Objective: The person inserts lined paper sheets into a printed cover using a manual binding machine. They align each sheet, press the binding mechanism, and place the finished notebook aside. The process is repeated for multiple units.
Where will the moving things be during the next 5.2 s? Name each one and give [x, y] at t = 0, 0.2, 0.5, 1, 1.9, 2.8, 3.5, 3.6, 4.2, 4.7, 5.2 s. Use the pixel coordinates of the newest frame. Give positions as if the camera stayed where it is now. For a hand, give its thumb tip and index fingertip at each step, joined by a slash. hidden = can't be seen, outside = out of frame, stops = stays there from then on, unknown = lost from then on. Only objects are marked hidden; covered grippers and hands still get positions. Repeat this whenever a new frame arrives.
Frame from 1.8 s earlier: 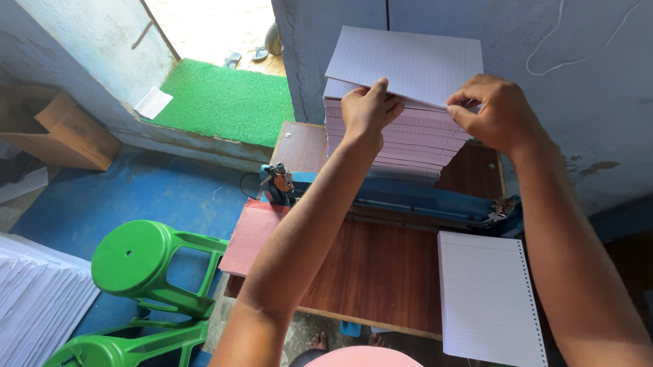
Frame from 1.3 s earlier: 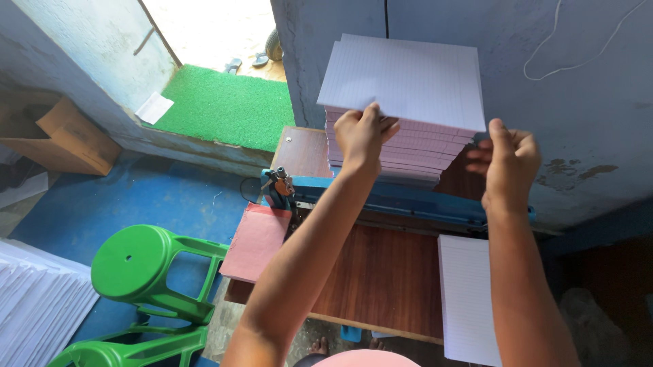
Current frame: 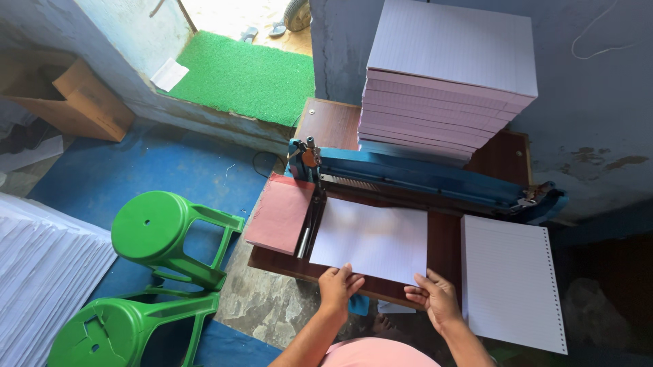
bunch of white lined sheets: [370, 240] [367, 239] [371, 228] [371, 218] [364, 218] [359, 223] [357, 224] [357, 224] [359, 221] [361, 223] [366, 222]
left hand: [348, 264]/[351, 271] [346, 264]/[349, 271] [351, 248]/[355, 254] [353, 234]/[358, 240] [346, 233]/[350, 238] [340, 241]/[339, 248] [336, 240]/[337, 249] [337, 239]/[338, 249] [338, 238]/[339, 247] [339, 239]/[342, 244] [344, 252]/[344, 248]
right hand: [418, 274]/[414, 272] [411, 273]/[407, 272] [413, 260]/[410, 259] [413, 244]/[412, 245] [406, 245]/[415, 238] [393, 260]/[406, 240] [386, 259]/[404, 242] [388, 259]/[405, 242] [392, 258]/[408, 241] [395, 253]/[410, 238] [409, 250]/[410, 247]

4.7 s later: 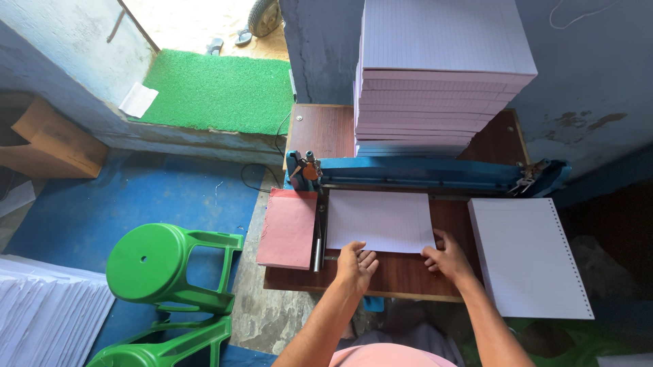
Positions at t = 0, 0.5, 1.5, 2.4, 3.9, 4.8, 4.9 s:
bunch of white lined sheets: [380, 221] [377, 223] [424, 213] [495, 254] [520, 263] stops
left hand: [361, 242]/[363, 246] [370, 255]/[368, 251] [428, 223]/[440, 208] [498, 239]/[491, 235] [524, 242]/[511, 234] [549, 249]/[525, 244] [554, 249]/[527, 243]
right hand: [422, 247]/[433, 229] [434, 241]/[433, 237] [468, 232]/[465, 212] [576, 266]/[569, 263] [604, 275]/[607, 263] [614, 247]/[596, 254] [607, 245]/[590, 258]

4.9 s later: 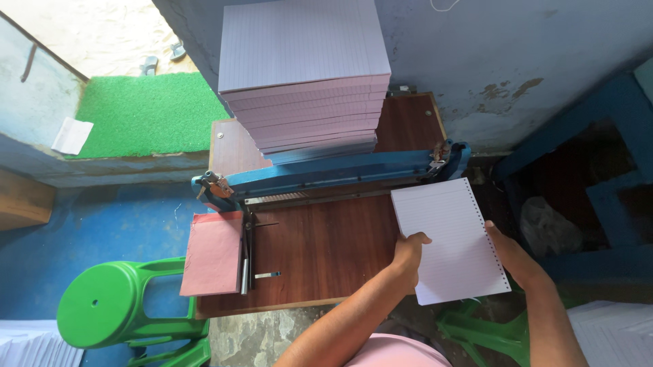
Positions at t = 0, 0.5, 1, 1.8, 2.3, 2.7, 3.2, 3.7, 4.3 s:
bunch of white lined sheets: [450, 241] [453, 240] [424, 249] stops
left hand: [429, 241]/[415, 236] [434, 240]/[419, 235] [390, 229]/[382, 223] [181, 142]/[186, 126] [176, 94]/[188, 91] [181, 96]/[190, 90] [179, 92]/[191, 90] [184, 76]/[178, 71] [187, 58]/[180, 49]
right hand: [489, 225]/[484, 236] [487, 225]/[486, 230] [504, 210]/[512, 211] [275, 105]/[285, 73] [283, 111]/[293, 78] [285, 109]/[293, 76] [285, 109]/[294, 76] [285, 109]/[292, 76] [282, 101]/[291, 74]

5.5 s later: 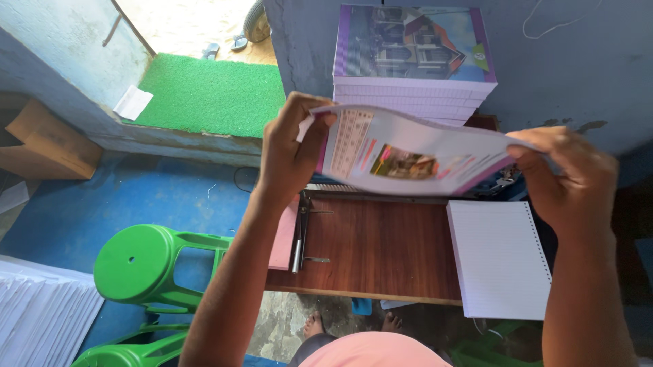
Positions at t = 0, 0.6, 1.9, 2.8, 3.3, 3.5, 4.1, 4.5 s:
lined sheets with printed cover: [413, 151] [387, 217] [392, 218] [392, 218] [388, 236] [383, 234] [372, 223] [367, 223]
left hand: [327, 120]/[326, 112] [332, 214]/[333, 210] [336, 213]/[340, 210] [335, 215]/[342, 207] [332, 258]/[343, 245] [328, 255]/[340, 244] [317, 243]/[332, 227] [320, 254]/[325, 224]
right hand: [510, 146]/[515, 139] [438, 219]/[436, 208] [446, 217]/[445, 208] [463, 213]/[458, 213] [450, 253]/[446, 252] [440, 256]/[440, 248] [422, 243]/[423, 237] [415, 242]/[415, 236]

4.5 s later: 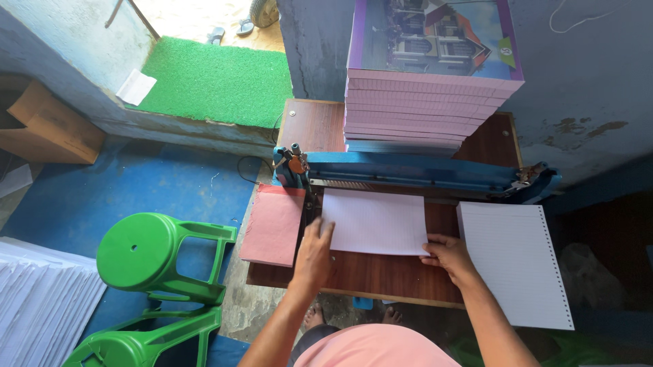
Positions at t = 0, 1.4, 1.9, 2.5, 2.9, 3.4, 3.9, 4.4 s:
left hand: [325, 254]/[331, 223] [355, 242]/[354, 240] [350, 244]/[348, 243] [344, 249]/[342, 248] [343, 247]/[341, 247] [343, 248]/[342, 248] [340, 243]/[344, 245] [343, 257]/[347, 259]
right hand: [424, 243]/[425, 236] [410, 254]/[418, 226] [405, 249]/[406, 234] [402, 253]/[403, 240] [400, 251]/[401, 237] [401, 252]/[406, 230] [404, 239]/[418, 222] [419, 247]/[420, 248]

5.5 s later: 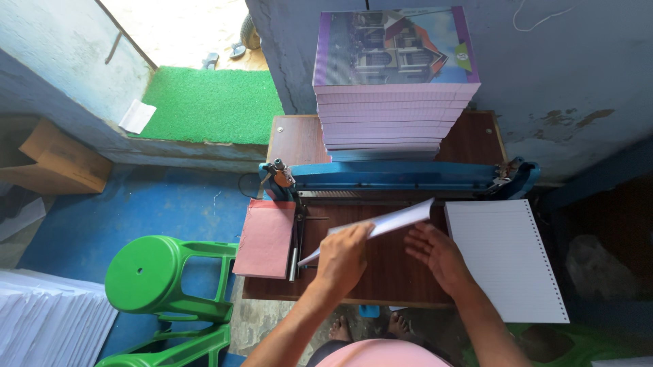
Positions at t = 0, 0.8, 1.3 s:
lined sheets with printed cover: [375, 226] [454, 255] [512, 263]
left hand: [360, 249]/[369, 228] [422, 250]/[422, 247] [481, 256]/[472, 253]
right hand: [431, 225]/[416, 227] [493, 261]/[491, 253] [546, 267]/[552, 256]

